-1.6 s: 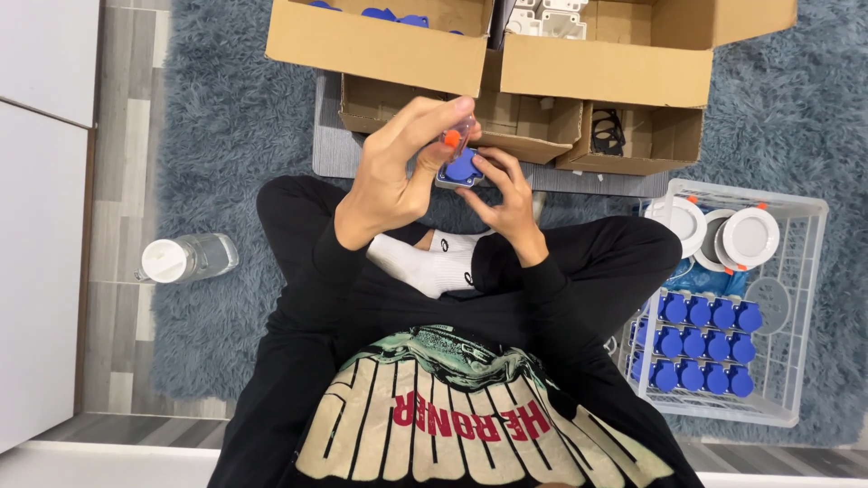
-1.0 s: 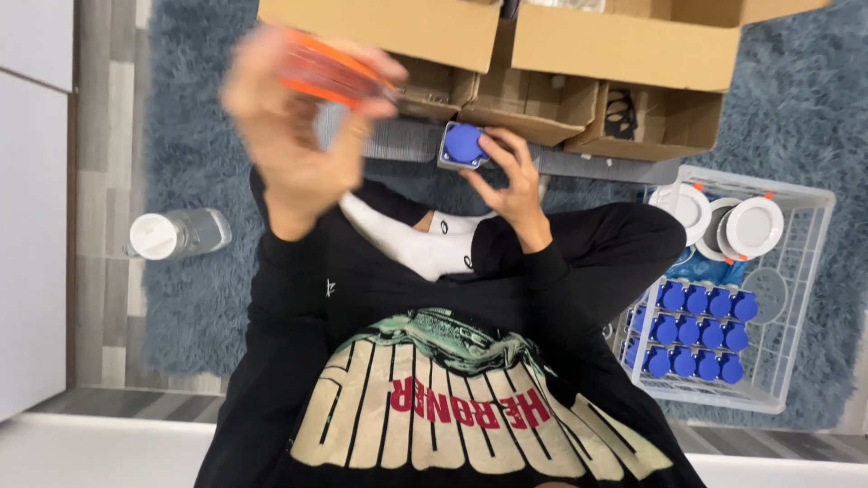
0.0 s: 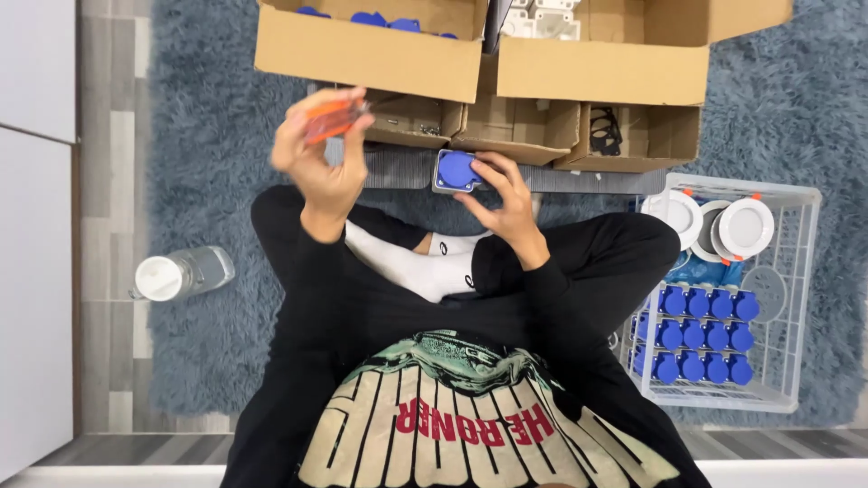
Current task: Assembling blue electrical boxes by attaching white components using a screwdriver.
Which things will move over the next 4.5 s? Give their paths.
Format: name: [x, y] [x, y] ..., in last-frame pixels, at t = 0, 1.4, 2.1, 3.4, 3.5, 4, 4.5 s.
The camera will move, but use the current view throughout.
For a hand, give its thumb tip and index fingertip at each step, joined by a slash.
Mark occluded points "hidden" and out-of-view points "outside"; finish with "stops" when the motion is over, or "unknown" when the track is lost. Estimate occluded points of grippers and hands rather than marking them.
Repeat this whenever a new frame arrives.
orange-handled screwdriver: [350, 117] [368, 242] [368, 233] [379, 146] [392, 143] [437, 125] [436, 114]
left hand: [369, 115]/[313, 101] [365, 246]/[273, 226] [368, 235]/[272, 217] [407, 146]/[337, 116] [415, 146]/[356, 113] [435, 102]/[450, 69] [424, 88]/[443, 45]
right hand: [456, 196]/[474, 163] [482, 235]/[487, 229] [487, 233]/[492, 229] [444, 201]/[454, 204] stops

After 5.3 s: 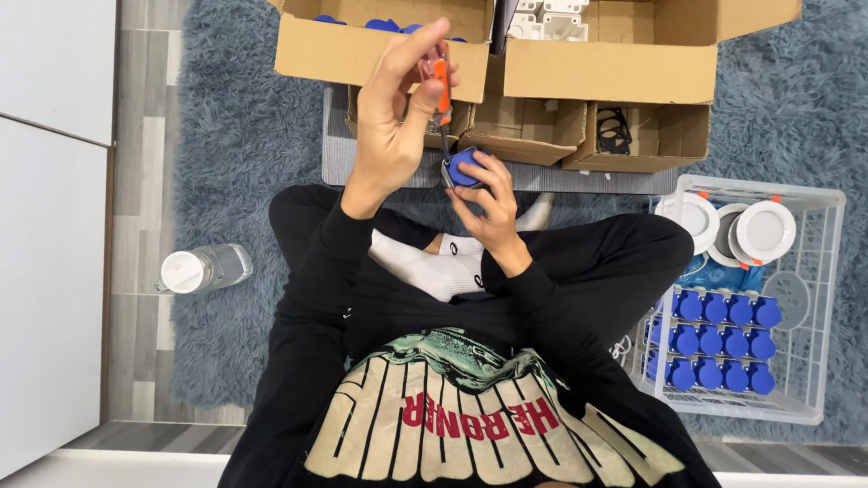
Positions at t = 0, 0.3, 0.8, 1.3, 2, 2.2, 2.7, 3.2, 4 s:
left hand: [446, 85]/[444, 29] [475, 104]/[449, 29] [463, 93]/[457, 33] [477, 98]/[454, 40] [449, 87]/[453, 39] [466, 93]/[450, 37] [460, 95]/[431, 41] [435, 90]/[447, 95] [453, 90]/[445, 43]

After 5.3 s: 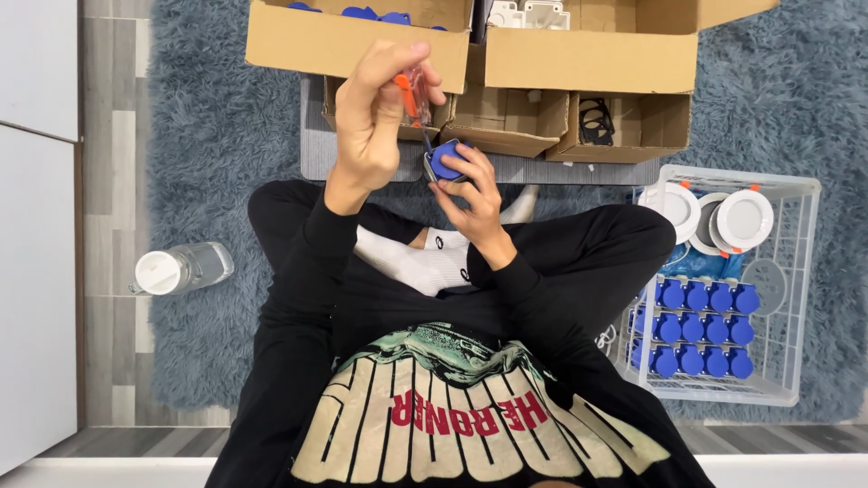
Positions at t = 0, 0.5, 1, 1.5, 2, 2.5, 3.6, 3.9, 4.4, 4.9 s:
orange-handled screwdriver: [416, 104] [420, 101] [421, 104] [413, 97] [396, 93] hidden [458, 278] stops
white electrical box with blue lid: [446, 161] [446, 161] [448, 159] [446, 160] [447, 160] [454, 160] [481, 245] [463, 247] [462, 244] [468, 241]
left hand: [405, 84]/[426, 50] [416, 82]/[428, 45] [410, 85]/[425, 44] [413, 90]/[413, 39] [434, 109]/[389, 35] [417, 244]/[431, 240] [432, 251]/[451, 226] [453, 249]/[458, 221] [442, 237]/[452, 213] [464, 272]/[462, 218]
right hand: [432, 185]/[443, 191] [432, 184]/[443, 190] [432, 185]/[442, 190] [432, 184]/[443, 189] [432, 183]/[443, 189] [436, 184]/[462, 162] [481, 266]/[501, 211] [466, 274]/[480, 219] [469, 267]/[480, 222] [482, 246]/[478, 214]

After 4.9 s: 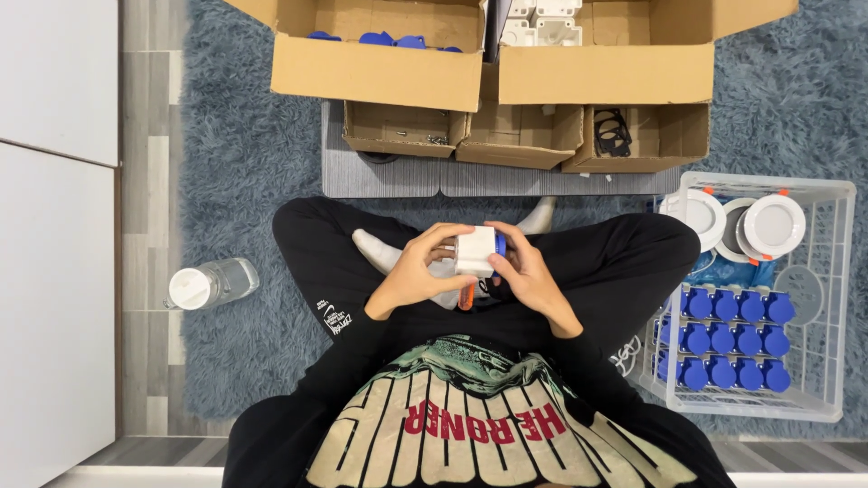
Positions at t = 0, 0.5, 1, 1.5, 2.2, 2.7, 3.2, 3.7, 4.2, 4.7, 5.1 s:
left hand: [475, 281]/[472, 229] [469, 266]/[467, 224] [464, 248]/[468, 221] [472, 268]/[466, 219] [461, 251]/[469, 230] [475, 277]/[470, 225] [470, 262]/[468, 224] [469, 259]/[469, 228] [473, 271]/[466, 222] [473, 269]/[469, 227] [469, 264]/[471, 232]
right hand: [493, 256]/[489, 224] [478, 271]/[482, 227] [478, 269]/[484, 227] [482, 263]/[484, 226] [480, 271]/[483, 232] [489, 254]/[486, 224] [486, 261]/[484, 224] [481, 267]/[482, 232] [483, 261]/[482, 230] stops

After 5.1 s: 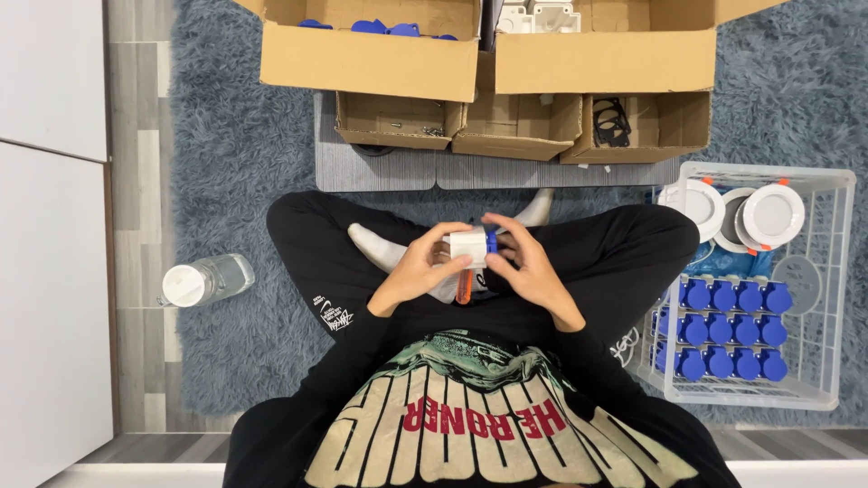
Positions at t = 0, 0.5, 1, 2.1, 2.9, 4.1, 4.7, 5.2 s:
white electrical box with blue lid: [472, 245] [473, 250] [480, 247] [477, 249] [475, 249] [478, 249] [479, 247] [499, 243]
right hand: [485, 256]/[485, 218] [479, 265]/[486, 222] [486, 264]/[489, 226] [488, 258]/[483, 227] [481, 264]/[484, 227] [482, 270]/[486, 223] [486, 267]/[491, 224] [516, 265]/[521, 220]

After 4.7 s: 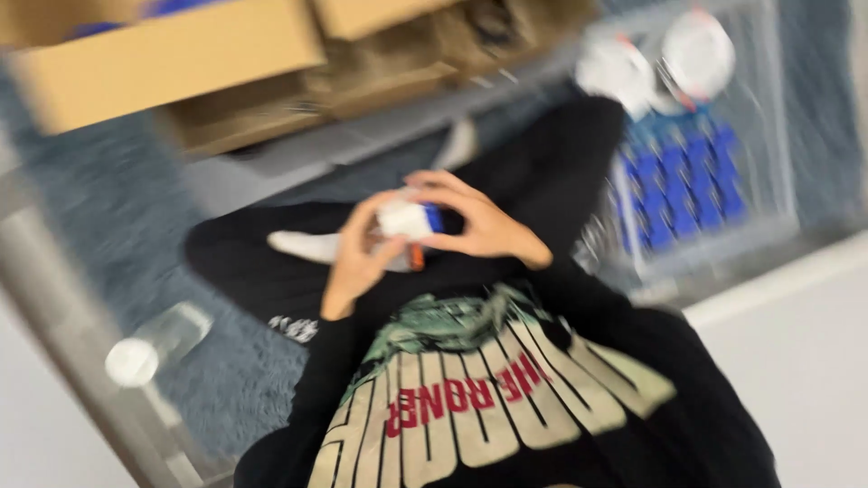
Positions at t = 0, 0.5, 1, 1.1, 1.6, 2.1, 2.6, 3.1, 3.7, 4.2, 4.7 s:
white electrical box with blue lid: [410, 220] [430, 207] [545, 196] [623, 179] [664, 242] [668, 250] [661, 257] [661, 257] [661, 257] hidden hidden
blue socket cover with black insert: hidden hidden hidden hidden hidden hidden hidden hidden outside [326, 175] [392, 182]
left hand: [407, 237]/[394, 197] [421, 233]/[406, 187] [467, 258]/[476, 228] [460, 253]/[470, 223] [447, 235]/[456, 214] [422, 235]/[428, 212] outside [241, 38]/[235, 18] outside [333, 198]/[316, 161] [421, 197]/[398, 160]
right hand: [422, 240]/[412, 192] [450, 227]/[440, 176] [549, 218]/[553, 177] [608, 213]/[632, 171] [657, 260]/[663, 226] [663, 249]/[674, 225] [590, 142]/[607, 113] [550, 123]/[565, 102] [584, 69]/[589, 50] [486, 36]/[501, 41] [512, 48]/[522, 22]

